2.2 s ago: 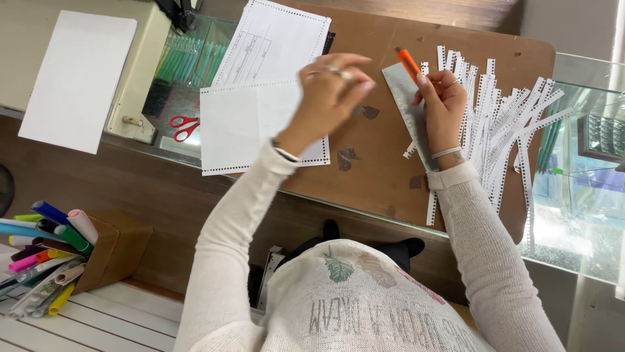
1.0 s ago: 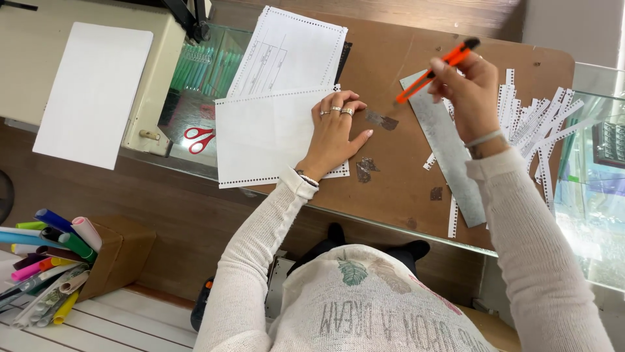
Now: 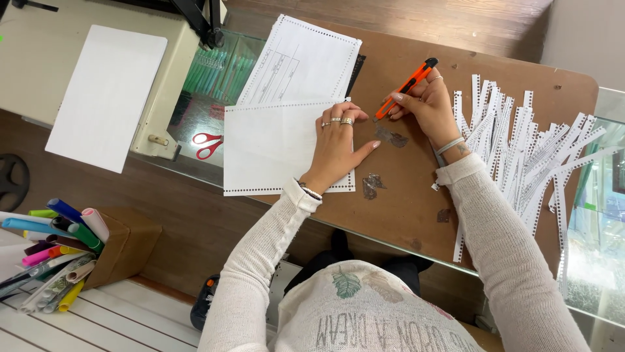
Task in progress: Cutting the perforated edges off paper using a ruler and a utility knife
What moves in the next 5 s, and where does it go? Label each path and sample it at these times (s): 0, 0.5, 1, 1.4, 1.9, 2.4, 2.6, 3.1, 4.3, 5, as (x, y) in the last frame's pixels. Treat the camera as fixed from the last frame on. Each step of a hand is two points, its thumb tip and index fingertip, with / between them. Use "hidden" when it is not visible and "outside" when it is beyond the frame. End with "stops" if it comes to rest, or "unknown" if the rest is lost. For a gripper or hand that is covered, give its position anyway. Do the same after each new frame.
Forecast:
orange utility knife: (406, 89) (407, 89) (406, 89) (406, 89) (437, 76) (467, 75) (468, 74) (507, 79) (475, 114) (476, 114)
left hand: (378, 143)/(365, 120) (377, 144)/(365, 121) (378, 143)/(365, 120) (378, 144)/(365, 121) (373, 134)/(367, 119) (383, 123)/(372, 115) (380, 120)/(373, 116) (383, 140)/(377, 115) (377, 152)/(374, 121) (385, 153)/(378, 121)
right hand: (394, 94)/(412, 83) (395, 95)/(413, 84) (393, 95)/(411, 84) (394, 95)/(412, 85) (423, 76)/(446, 69) (460, 70)/(482, 65) (460, 70)/(482, 67) (490, 78)/(522, 66) (464, 111)/(489, 98) (466, 112)/(491, 98)

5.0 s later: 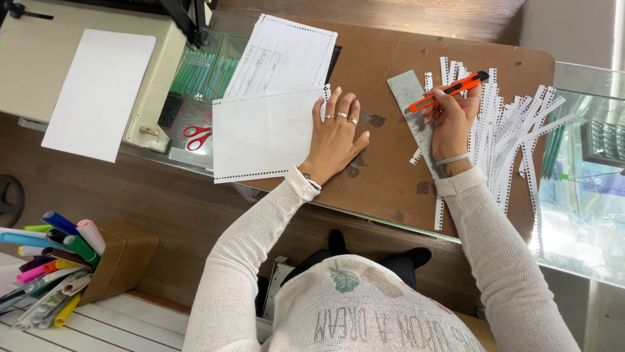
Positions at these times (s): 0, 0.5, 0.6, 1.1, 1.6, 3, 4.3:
left hand: (366, 134)/(357, 105) (362, 140)/(351, 109) (361, 138)/(352, 108) (352, 133)/(357, 108) (351, 132)/(360, 107) (362, 135)/(358, 105) (368, 131)/(354, 104)

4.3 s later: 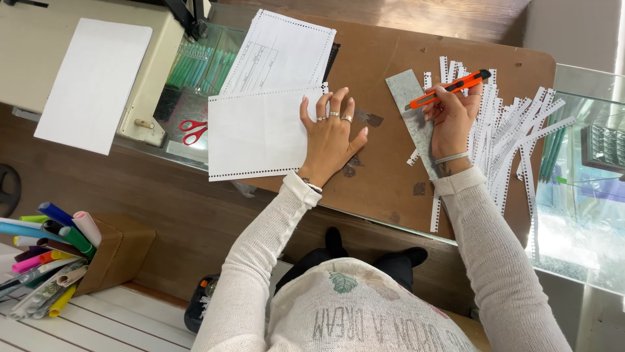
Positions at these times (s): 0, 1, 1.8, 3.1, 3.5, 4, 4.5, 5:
left hand: (365, 130)/(351, 102) (371, 123)/(356, 105) (359, 125)/(359, 108) (367, 125)/(360, 93) (365, 123)/(356, 92) (370, 129)/(361, 95) (364, 128)/(363, 111) (361, 129)/(363, 114)

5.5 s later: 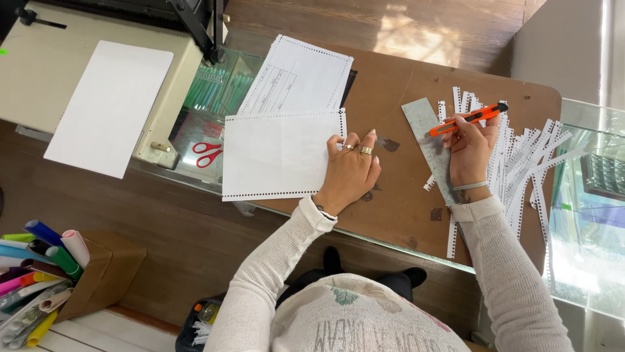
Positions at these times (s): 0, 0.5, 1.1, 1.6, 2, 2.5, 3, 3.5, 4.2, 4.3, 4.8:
left hand: (374, 158)/(375, 135) (384, 161)/(376, 130) (388, 157)/(374, 134) (370, 148)/(366, 142) (367, 152)/(358, 139) (370, 127)/(365, 119) (362, 151)/(371, 134) (371, 137)/(361, 125) (366, 129)/(366, 126) (366, 128)/(365, 128) (373, 121)/(367, 130)

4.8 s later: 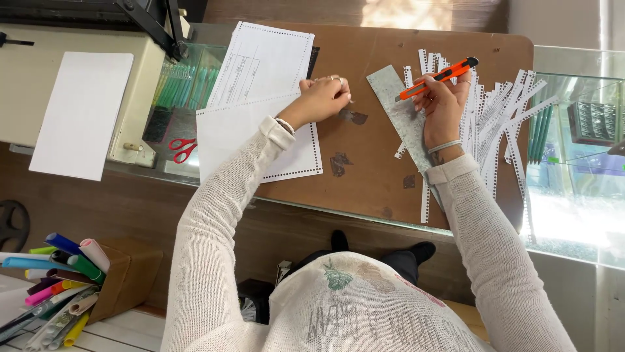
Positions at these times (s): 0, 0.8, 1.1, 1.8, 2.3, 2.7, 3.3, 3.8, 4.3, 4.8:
left hand: (345, 93)/(340, 103) (427, 117)/(408, 116) (476, 156)/(460, 128) (540, 166)/(525, 149) (534, 175)/(511, 146) (537, 153)/(511, 133) (546, 140)/(508, 131) (547, 118)/(511, 128) (533, 156)/(520, 120) (547, 125)/(512, 128)

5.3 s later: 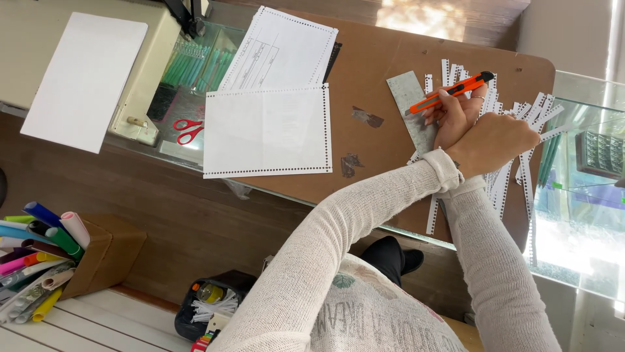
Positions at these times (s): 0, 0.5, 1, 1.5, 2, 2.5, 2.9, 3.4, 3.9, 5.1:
orange utility knife: (450, 93) (444, 89) (418, 95) (400, 97) (421, 91) (423, 89) (427, 90) stops
left hand: (502, 138)/(511, 148) (525, 147)/(517, 146) (431, 123)/(416, 120) (341, 115)/(344, 103) (364, 121)/(359, 117) stops
right hand: (444, 91)/(460, 82) (437, 88)/(453, 78) (414, 94)/(425, 91) (396, 93)/(399, 90) (422, 84)/(423, 83) (424, 84)/(425, 83) (428, 85)/(428, 84) stops

